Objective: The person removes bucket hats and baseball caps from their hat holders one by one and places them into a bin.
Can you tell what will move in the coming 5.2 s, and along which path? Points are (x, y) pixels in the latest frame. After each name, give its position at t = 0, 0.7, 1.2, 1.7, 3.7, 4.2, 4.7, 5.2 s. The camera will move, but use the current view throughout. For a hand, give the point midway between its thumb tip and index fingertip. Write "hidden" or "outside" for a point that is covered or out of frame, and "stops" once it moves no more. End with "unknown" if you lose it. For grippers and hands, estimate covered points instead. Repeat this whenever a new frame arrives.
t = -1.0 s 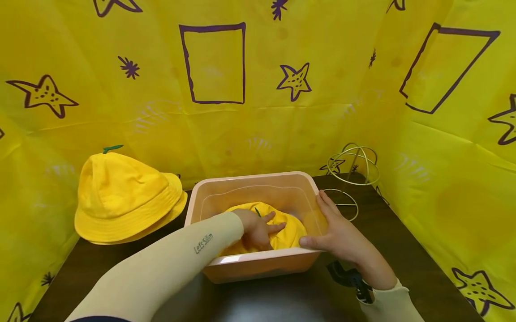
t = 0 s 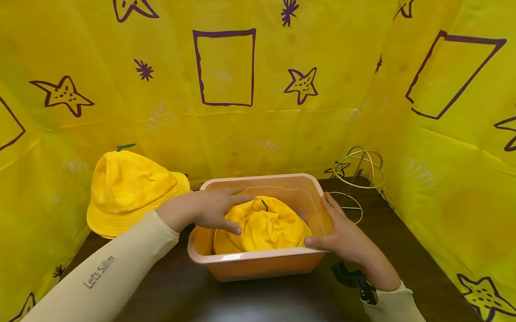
yellow bucket hat with green sprout: (134, 190) (134, 190) (134, 190) (135, 194) (110, 113) (154, 105) (226, 155) (247, 194)
left hand: (245, 216) (139, 169) (126, 167) (124, 168) (40, 83) (90, 76) (176, 132) (208, 169)

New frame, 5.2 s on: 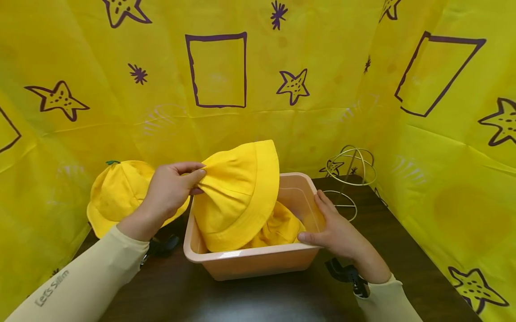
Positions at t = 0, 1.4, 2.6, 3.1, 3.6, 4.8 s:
yellow bucket hat with green sprout: (239, 192) (273, 218) (275, 225) (274, 226) (275, 226) (259, 223)
left hand: (201, 169) (269, 231) (270, 243) (269, 244) (270, 243) (247, 221)

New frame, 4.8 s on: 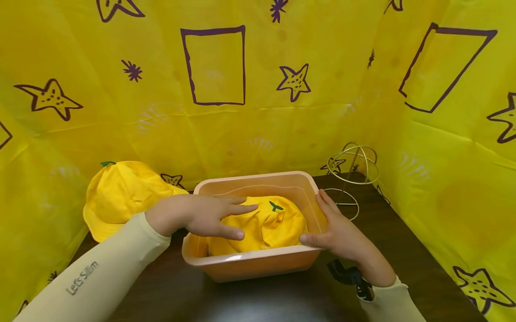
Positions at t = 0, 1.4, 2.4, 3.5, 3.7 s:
yellow bucket hat with chin strap: (127, 195) (127, 195) (136, 203) (134, 189) (131, 188)
left hand: (247, 223) (123, 180) (124, 175) (103, 155) (103, 154)

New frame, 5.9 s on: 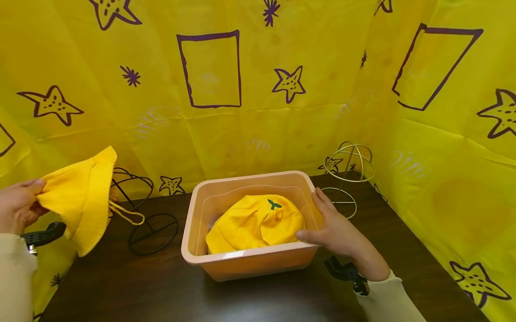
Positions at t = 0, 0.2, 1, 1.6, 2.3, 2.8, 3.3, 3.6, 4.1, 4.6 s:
yellow bucket hat with chin strap: hidden hidden (74, 149) (144, 136) (215, 145) (252, 201) (263, 217) (269, 216) stops

